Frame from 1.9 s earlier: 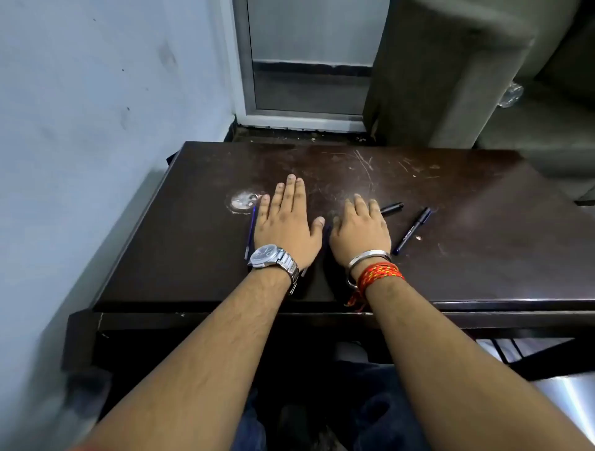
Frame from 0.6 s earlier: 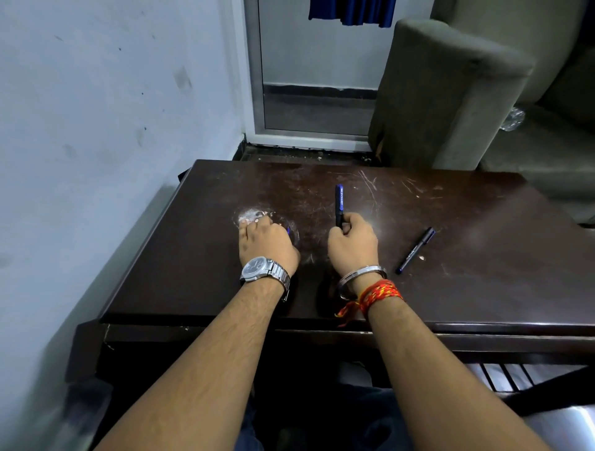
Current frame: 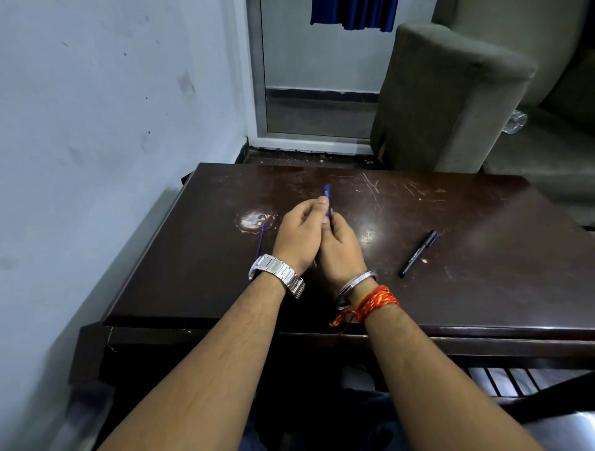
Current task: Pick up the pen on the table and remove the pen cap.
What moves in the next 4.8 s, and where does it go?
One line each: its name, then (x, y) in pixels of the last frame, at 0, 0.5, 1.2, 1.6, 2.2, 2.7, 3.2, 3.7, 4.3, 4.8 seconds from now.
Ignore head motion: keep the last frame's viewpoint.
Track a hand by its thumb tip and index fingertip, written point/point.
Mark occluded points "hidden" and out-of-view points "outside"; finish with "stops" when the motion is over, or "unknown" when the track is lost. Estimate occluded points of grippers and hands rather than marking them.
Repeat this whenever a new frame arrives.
black pen barrel: hidden hidden (355, 230) (384, 242) (348, 261) (329, 244) (328, 253) (328, 245) (334, 243) (334, 241)
black pen cap with blue clip: (327, 195) (314, 185) (328, 223) (368, 246) hidden hidden hidden hidden hidden hidden
blue-tipped pen grip section: hidden hidden (356, 211) (377, 232) (350, 202) (338, 203) (336, 202) (340, 210) stops
left hand: (322, 200)/(333, 211) (318, 189)/(331, 201) (335, 240)/(332, 237) (340, 248)/(311, 231) (335, 253)/(343, 249) (339, 252)/(328, 248) (331, 250)/(325, 256) (329, 257)/(329, 255) (336, 254)/(335, 254) (337, 255)/(337, 257)
right hand: (321, 214)/(310, 218) (310, 211)/(300, 214) (329, 220)/(327, 231) (368, 243)/(379, 253) (344, 209)/(331, 215) (326, 206)/(339, 210) (333, 207)/(329, 227) (329, 208)/(335, 208) (335, 207)/(351, 203) (343, 214)/(351, 204)

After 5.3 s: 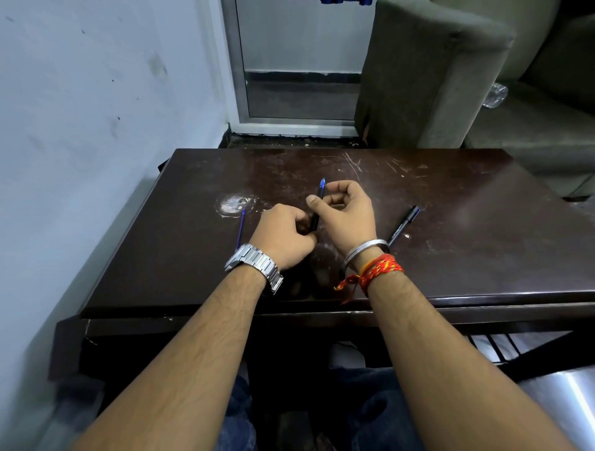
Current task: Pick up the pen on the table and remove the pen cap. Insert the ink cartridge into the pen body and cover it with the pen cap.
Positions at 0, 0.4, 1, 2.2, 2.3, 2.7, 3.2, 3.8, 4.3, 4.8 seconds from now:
black pen barrel: (314, 224) (316, 226) (304, 224) (270, 211) (267, 210) (292, 220) (292, 221) (284, 219) (271, 220) (273, 227)
blue-tipped pen grip section: (322, 189) (335, 178) (350, 217) hidden hidden hidden (334, 239) stops
blue ink refill: hidden (325, 201) (309, 198) (339, 191) (341, 189) (317, 197) (358, 195) (356, 220) (354, 222) hidden
left hand: (316, 236)/(312, 240) (318, 240)/(322, 241) (306, 238)/(303, 238) (296, 239)/(282, 247) (274, 220)/(273, 232) (312, 234)/(308, 242) (316, 223)/(301, 236) (296, 231)/(294, 238) (275, 237)/(267, 239) (275, 242)/(264, 244)
right hand: (309, 193)/(324, 186) (336, 188)/(339, 174) (351, 223)/(352, 220) (347, 177)/(341, 185) (348, 175)/(341, 184) (310, 194)/(312, 199) (347, 207)/(350, 208) (359, 222)/(364, 227) (364, 221)/(366, 228) (345, 213)/(345, 222)

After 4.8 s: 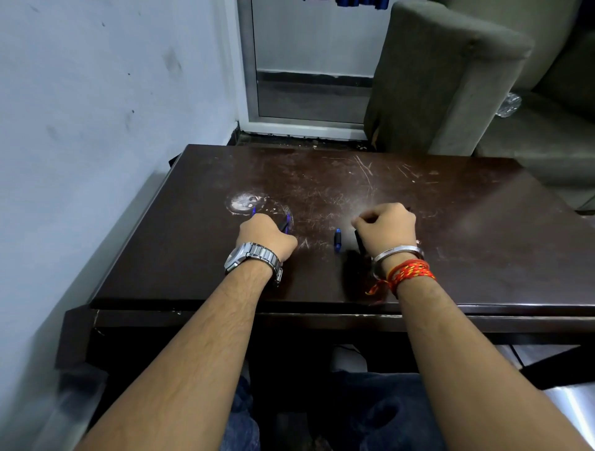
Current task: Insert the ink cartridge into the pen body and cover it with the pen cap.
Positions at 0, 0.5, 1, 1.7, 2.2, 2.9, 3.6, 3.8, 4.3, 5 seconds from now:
black pen barrel: (284, 226) (296, 216) (307, 217) (306, 216) (298, 210) (300, 217) (319, 231) (318, 230) (309, 224) (311, 224)
blue-tipped pen grip section: (337, 240) (337, 240) (337, 240) (337, 240) (337, 240) (346, 231) (343, 181) (337, 185) (314, 199) (316, 199)
blue ink refill: (288, 221) (327, 187) (336, 173) (313, 187) (301, 186) (305, 193) (327, 207) (326, 207) hidden hidden
left hand: (285, 242)/(274, 243) (315, 223)/(311, 231) (312, 225)/(319, 223) (315, 225)/(321, 217) (306, 213)/(307, 208) (308, 222)/(309, 215) (326, 245)/(328, 236) (324, 242)/(327, 235) (323, 233)/(317, 225) (326, 235)/(316, 224)
right hand: (357, 216)/(356, 224) (319, 205)/(318, 206) (332, 180)/(331, 172) (311, 192)/(308, 197) (362, 212)/(354, 213) (349, 228)/(354, 234) (343, 177)/(347, 166) (335, 182)/(338, 171) (310, 200)/(320, 196) (310, 197)/(323, 188)

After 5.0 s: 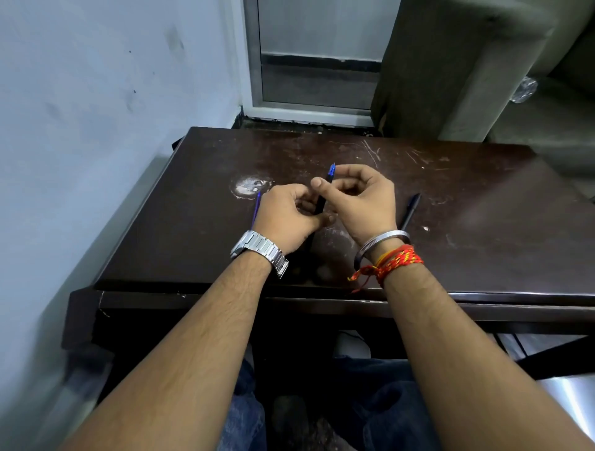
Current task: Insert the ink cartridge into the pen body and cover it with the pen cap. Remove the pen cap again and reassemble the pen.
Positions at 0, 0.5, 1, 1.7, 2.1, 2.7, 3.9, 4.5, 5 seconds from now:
black pen barrel: (319, 208) (318, 199) (317, 206) (322, 205) (322, 206) (294, 224) (316, 224) (326, 226) (312, 214)
black pen cap with blue clip: hidden hidden hidden hidden hidden hidden (342, 185) (345, 183) (320, 181)
blue-tipped pen grip section: (330, 176) (329, 171) (324, 173) (329, 171) (328, 171) (296, 198) (322, 199) (335, 204) hidden
left hand: (334, 220)/(323, 208) (327, 204)/(331, 203) (326, 208)/(320, 199) (326, 212)/(326, 205) (328, 215)/(333, 214) (312, 222)/(295, 228) (327, 237)/(318, 230) (336, 242)/(327, 234) (314, 223)/(312, 215)
right hand: (318, 179)/(332, 171) (324, 178)/(324, 172) (320, 180)/(322, 172) (322, 177)/(324, 172) (325, 176)/(322, 173) (357, 186)/(354, 190) (353, 169)/(349, 168) (345, 175)/(350, 168) (301, 205)/(322, 163)

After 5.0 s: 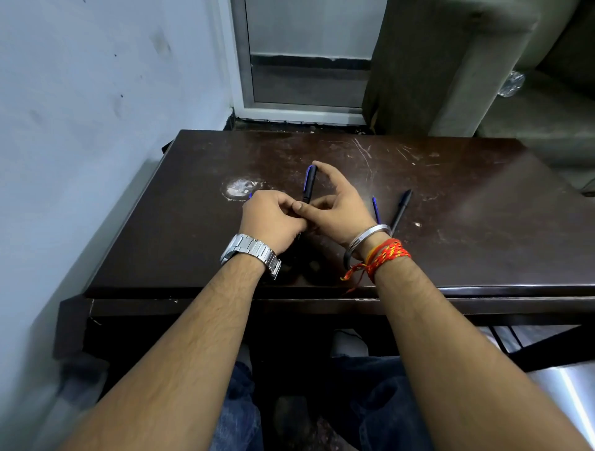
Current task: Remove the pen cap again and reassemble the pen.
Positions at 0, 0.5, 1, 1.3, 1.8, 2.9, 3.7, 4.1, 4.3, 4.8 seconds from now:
black pen barrel: (303, 214) (308, 216) (294, 228) (277, 223) (275, 228) (277, 233) stops
black pen cap with blue clip: (310, 180) (319, 182) (300, 194) (280, 201) stops
black pen barrel: (396, 221) (396, 221) (396, 221) (396, 221) (396, 221) hidden (298, 189) (307, 196) (309, 197) (302, 189)
black pen cap with blue clip: (405, 199) (405, 199) (405, 199) (405, 199) (405, 199) (406, 195) (304, 166) (326, 167) (331, 164) (371, 152)
left hand: (306, 223)/(303, 215) (314, 224)/(300, 214) (305, 225)/(289, 208) (292, 223)/(274, 215) (292, 222)/(270, 219) (253, 211)/(244, 215) (300, 187)/(309, 191) (310, 190)/(323, 189) (315, 189)/(329, 182) (306, 191)/(310, 202)
right hand: (292, 205)/(312, 163) (305, 203)/(321, 161) (298, 204)/(331, 168) (315, 207)/(326, 198) (312, 219)/(323, 215) (406, 220)/(405, 217) (310, 184)/(311, 182) (310, 170)/(316, 179) (319, 168)/(315, 185) (365, 153)/(359, 155)

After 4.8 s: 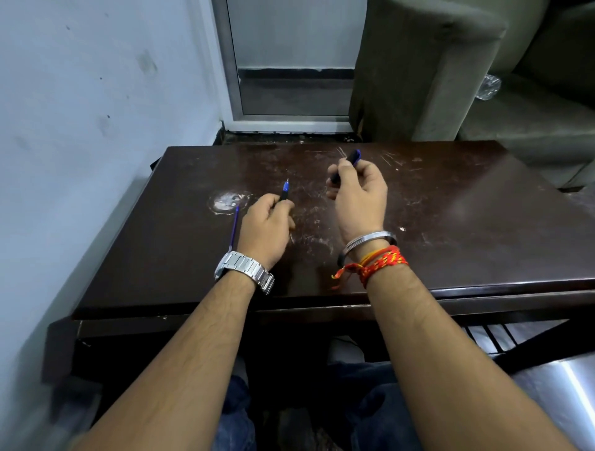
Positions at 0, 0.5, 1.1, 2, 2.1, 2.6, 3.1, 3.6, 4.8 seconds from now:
black pen barrel: (282, 202) (288, 227) (278, 237) (278, 232) (280, 229) (285, 227) (284, 239) (313, 231) (315, 224)
black pen cap with blue clip: (348, 163) (300, 207) (311, 229) hidden hidden hidden hidden hidden (326, 235)
blue-tipped pen grip section: (284, 190) (268, 182) (268, 188) (265, 197) (271, 190) (277, 189) (259, 184) (232, 185) hidden
blue ink refill: hidden hidden hidden hidden hidden hidden (274, 217) (297, 206) (320, 185)
left hand: (290, 202)/(294, 212) (265, 183)/(278, 178) (274, 189)/(271, 187) (290, 192)/(266, 195) (288, 189)/(280, 194) (294, 198)/(282, 199) (280, 190)/(263, 190) (252, 190)/(250, 191) (319, 250)/(317, 232)
right hand: (344, 164)/(338, 166) (281, 219)/(282, 215) (305, 233)/(317, 230) (275, 242)/(281, 243) (275, 238)/(280, 238) (277, 237)/(284, 236) (280, 253)/(289, 249) (306, 242)/(319, 240) (315, 195)/(316, 204)

